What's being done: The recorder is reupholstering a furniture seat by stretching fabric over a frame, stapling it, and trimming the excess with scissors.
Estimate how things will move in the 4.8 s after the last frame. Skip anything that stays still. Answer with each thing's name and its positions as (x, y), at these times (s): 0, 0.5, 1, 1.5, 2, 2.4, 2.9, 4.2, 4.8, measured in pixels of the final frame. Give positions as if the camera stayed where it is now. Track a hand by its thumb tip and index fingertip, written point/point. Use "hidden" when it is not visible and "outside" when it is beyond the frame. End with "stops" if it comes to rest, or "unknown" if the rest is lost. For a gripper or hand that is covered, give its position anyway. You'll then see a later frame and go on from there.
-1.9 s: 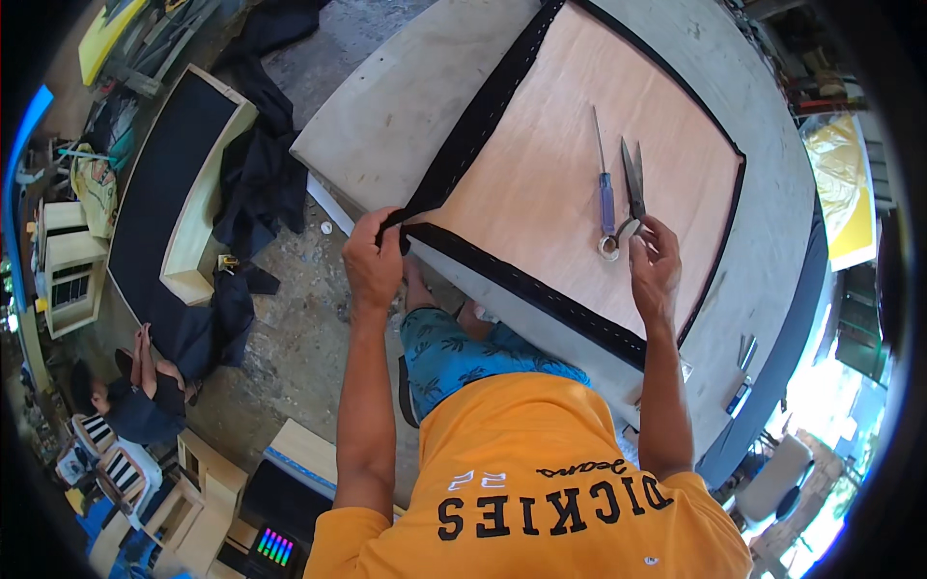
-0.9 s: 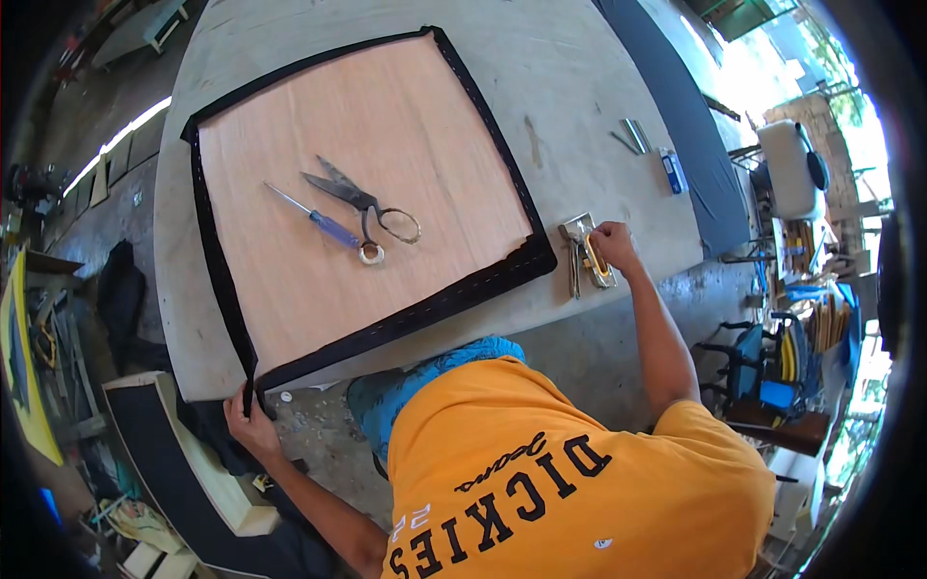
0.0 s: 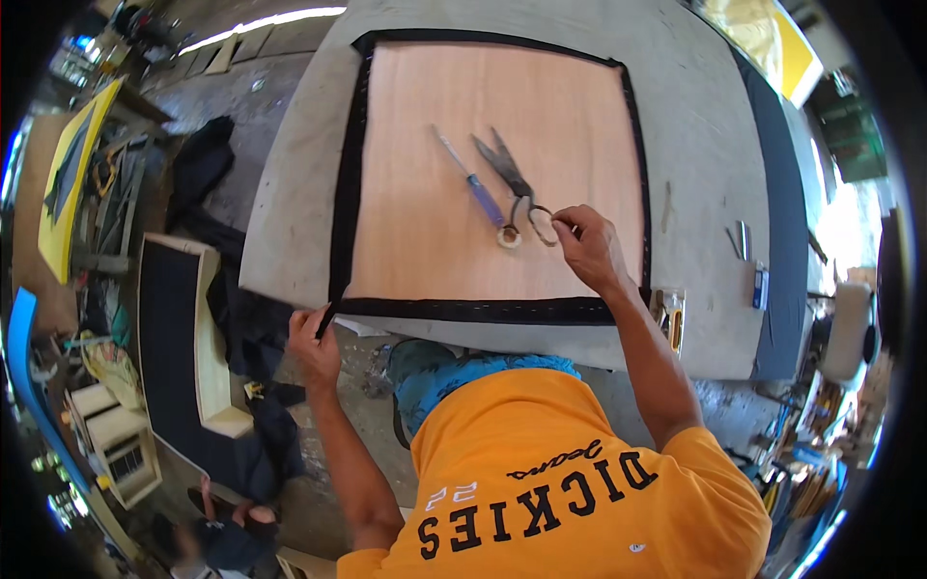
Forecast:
plywood seat panel with black fabric: (492, 177) (470, 189) (453, 198) (455, 187) (452, 219) (452, 201) (429, 194) (439, 189) (448, 200)
chrome and yellow staple gun: (671, 318) (667, 326) (677, 322) (542, 380) (444, 419) (414, 424) (428, 394) (499, 274) (499, 274)
left hand: (325, 328)/(323, 311) (342, 333)/(339, 311) (352, 334)/(349, 320) (319, 318)/(322, 301) (330, 296)/(338, 290) (337, 332)/(340, 316) (351, 296)/(365, 291) (349, 289)/(347, 278) (397, 353)/(401, 340)
right hand: (554, 227)/(550, 224) (650, 290)/(655, 288) (658, 296)/(671, 297) (523, 391)/(528, 380) (425, 442)/(430, 439) (390, 435)/(393, 434) (402, 406)/(409, 406) (399, 328)/(382, 304) (439, 360)/(435, 340)

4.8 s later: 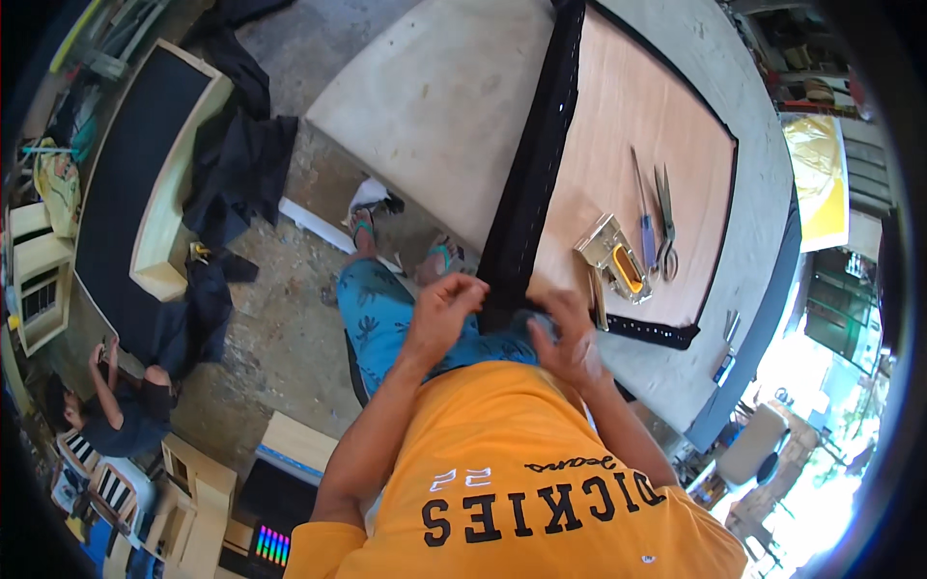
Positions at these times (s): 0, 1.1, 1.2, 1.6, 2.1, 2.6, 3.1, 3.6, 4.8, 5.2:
plywood seat panel with black fabric: (626, 181) (602, 204) (601, 202) (600, 203) (604, 203) (596, 201) (594, 201) (598, 198) (602, 212) (601, 212)
chrome and yellow staple gun: (614, 262) (614, 262) (614, 262) (614, 262) (614, 262) (614, 262) (614, 262) (614, 262) (563, 336) (522, 331)
left hand: (478, 294)/(481, 279) (487, 324)/(485, 312) (486, 325)/(484, 313) (470, 280)/(460, 270) (493, 289)/(473, 266) (482, 320)/(461, 299) (481, 290)/(463, 269) (505, 293)/(475, 262) (517, 301)/(481, 256) (519, 310)/(483, 256)
right hand: (532, 322)/(538, 301) (506, 292)/(514, 314) (506, 294)/(512, 316) (506, 306)/(514, 327) (505, 315)/(511, 335) (510, 315)/(519, 333) (510, 319)/(520, 336) (507, 321)/(512, 338) (557, 365)/(569, 362) (508, 357)/(522, 358)

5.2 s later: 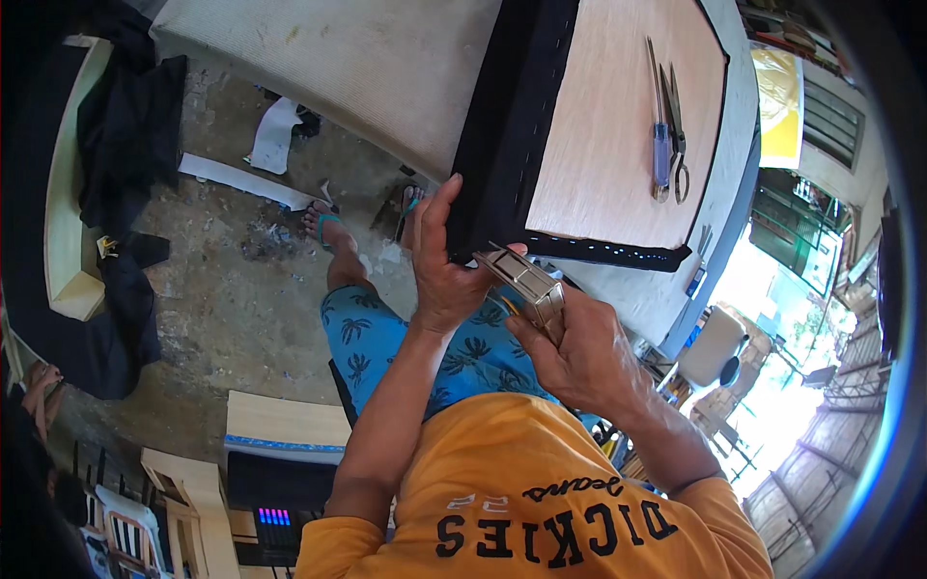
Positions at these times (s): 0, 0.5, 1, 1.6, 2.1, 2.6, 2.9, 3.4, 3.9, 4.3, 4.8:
plywood seat panel with black fabric: (616, 119) (614, 121) (616, 121) (617, 120) (614, 122) (613, 123) (614, 124) (617, 123) (631, 115) (631, 115) (642, 125)
chrome and yellow staple gun: (529, 285) (518, 287) (515, 285) (541, 274) (537, 276) (540, 280) (550, 271) (562, 272) (697, 159) (684, 160) (684, 160)
left hand: (510, 249)/(458, 180) (515, 251)/(461, 184) (514, 251)/(459, 184) (508, 256)/(460, 183) (500, 251)/(461, 186) (504, 256)/(457, 187) (511, 257)/(457, 186) (512, 255)/(457, 184) (511, 268)/(505, 245) (474, 249)/(487, 239) (461, 226)/(463, 211)
right hand: (520, 329)/(536, 325) (517, 325)/(534, 313) (514, 322)/(528, 313) (542, 314)/(555, 304) (535, 309)/(553, 301) (555, 316)/(563, 301) (563, 312)/(566, 296) (572, 299)/(571, 281) (701, 178)/(703, 180) (664, 173)/(669, 163) (660, 176)/(664, 171)

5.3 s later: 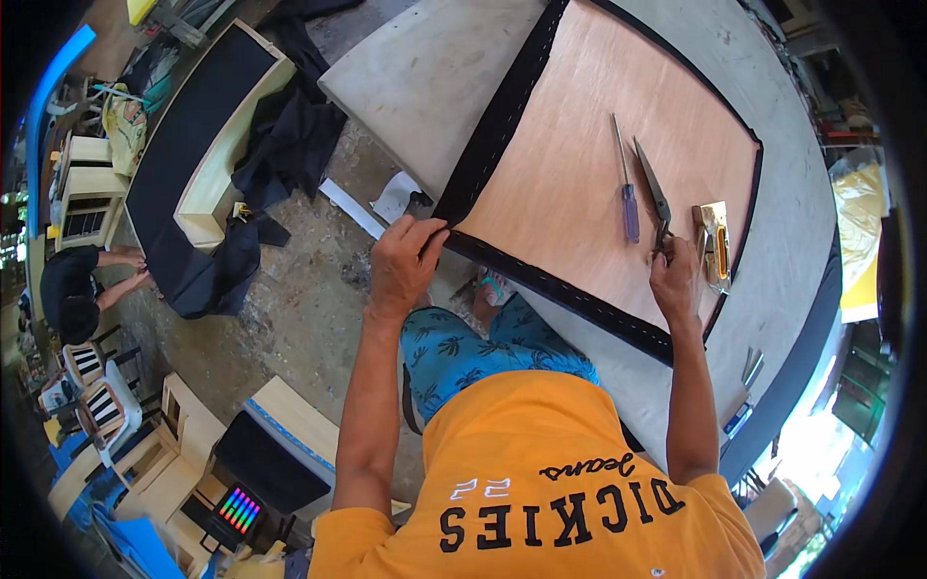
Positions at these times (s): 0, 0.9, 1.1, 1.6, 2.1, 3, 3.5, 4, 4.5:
large metal scissors: (663, 213) (551, 200) (542, 192) (535, 190) (530, 196) (525, 200) (522, 203) (513, 207) (496, 209)
left hand: (440, 241)/(437, 230) (434, 217)/(433, 210) (434, 217)/(432, 212) (433, 218)/(434, 211) (435, 222)/(437, 218) (427, 217)/(429, 212) (431, 210)/(433, 204) (418, 207)/(421, 199) (407, 217)/(412, 208)
right hand: (659, 249)/(667, 247) (601, 217)/(606, 208) (586, 208)/(597, 200) (574, 203)/(583, 195) (564, 210)/(576, 202) (565, 219)/(581, 208) (565, 218)/(579, 211) (554, 220)/(569, 214) (539, 218)/(555, 211)

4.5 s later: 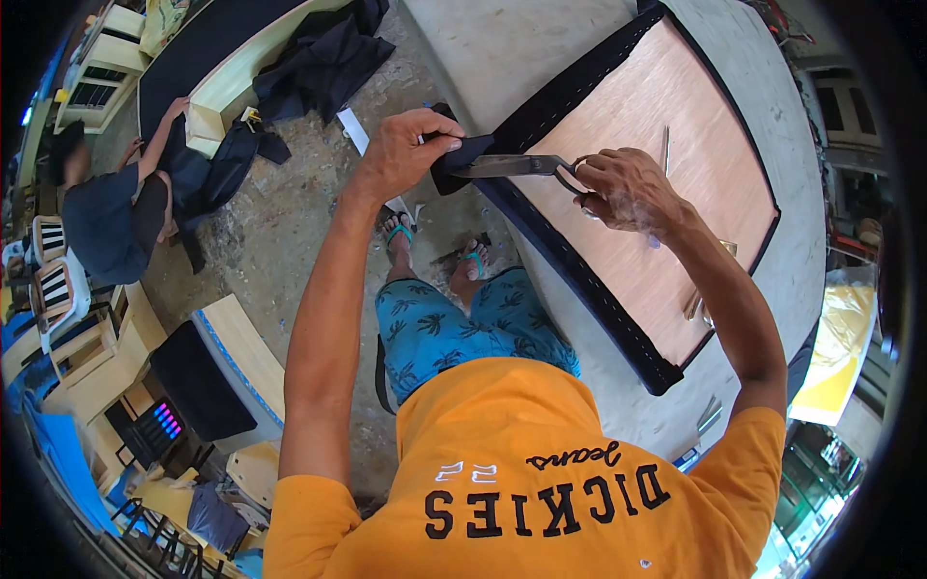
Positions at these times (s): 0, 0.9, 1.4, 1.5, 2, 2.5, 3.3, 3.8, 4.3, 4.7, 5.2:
plywood seat panel with black fabric: (642, 191) (642, 189) (641, 188) (642, 189) (641, 188) (639, 186) (641, 173) (645, 180) (647, 192) (634, 201) (623, 187)
large metal scissors: (543, 165) (524, 162) (512, 160) (512, 159) (490, 166) (476, 164) (664, 188) (681, 231) (705, 236) stops
blue-handled screwdriver: (665, 155) (665, 155) (665, 155) (665, 155) (665, 155) (665, 155) (665, 155) (665, 155) (665, 155) (672, 206) (466, 263)
small black fabric scrap: hidden hidden hidden hidden (432, 158) (419, 156) (328, 147) stops
left hand: (451, 142)/(460, 135) (423, 156)/(432, 147) (416, 156)/(425, 149) (415, 153)/(424, 146) (408, 156)/(418, 146) (409, 157)/(416, 147) (422, 231)/(406, 193) (453, 187)/(473, 163) (458, 195)/(476, 168) (441, 177)/(461, 166) (467, 189)/(481, 175)
right hand: (576, 192)/(596, 190) (566, 185)/(580, 178) (558, 183)/(566, 174) (558, 184)/(567, 176) (542, 190)/(554, 179) (531, 187)/(537, 179) (638, 220)/(635, 236) (665, 256)/(661, 268) (695, 248)/(693, 248) (657, 213)/(668, 212) (440, 283)/(455, 271)

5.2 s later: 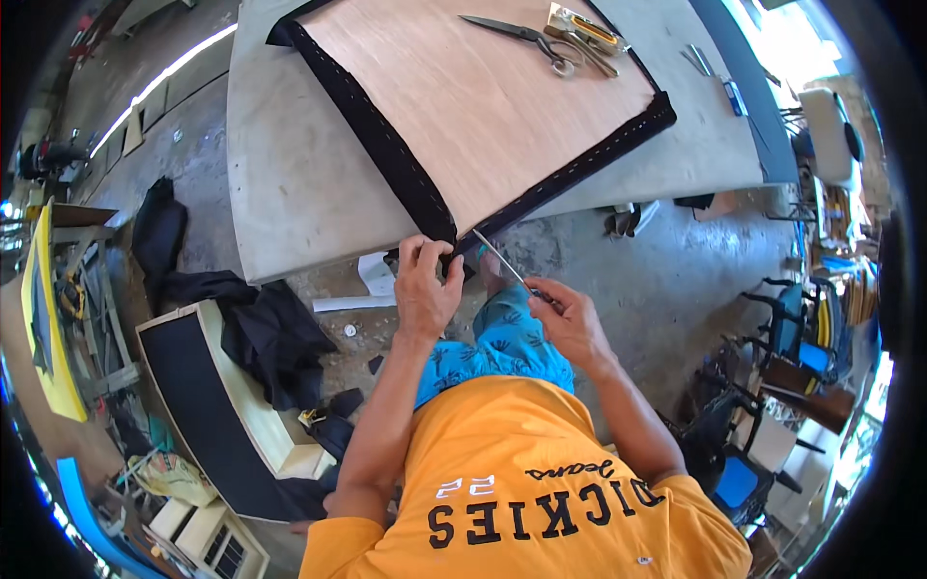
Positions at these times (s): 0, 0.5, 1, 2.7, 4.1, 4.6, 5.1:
blue-handled screwdriver: (529, 288) (505, 293) (505, 295) (504, 305) (539, 272) (531, 246) (531, 270)
right hand: (535, 307)/(527, 291) (525, 312)/(519, 289) (533, 312)/(522, 287) (509, 304)/(502, 289) (558, 289)/(546, 263) (566, 267)/(548, 240) (540, 296)/(533, 272)

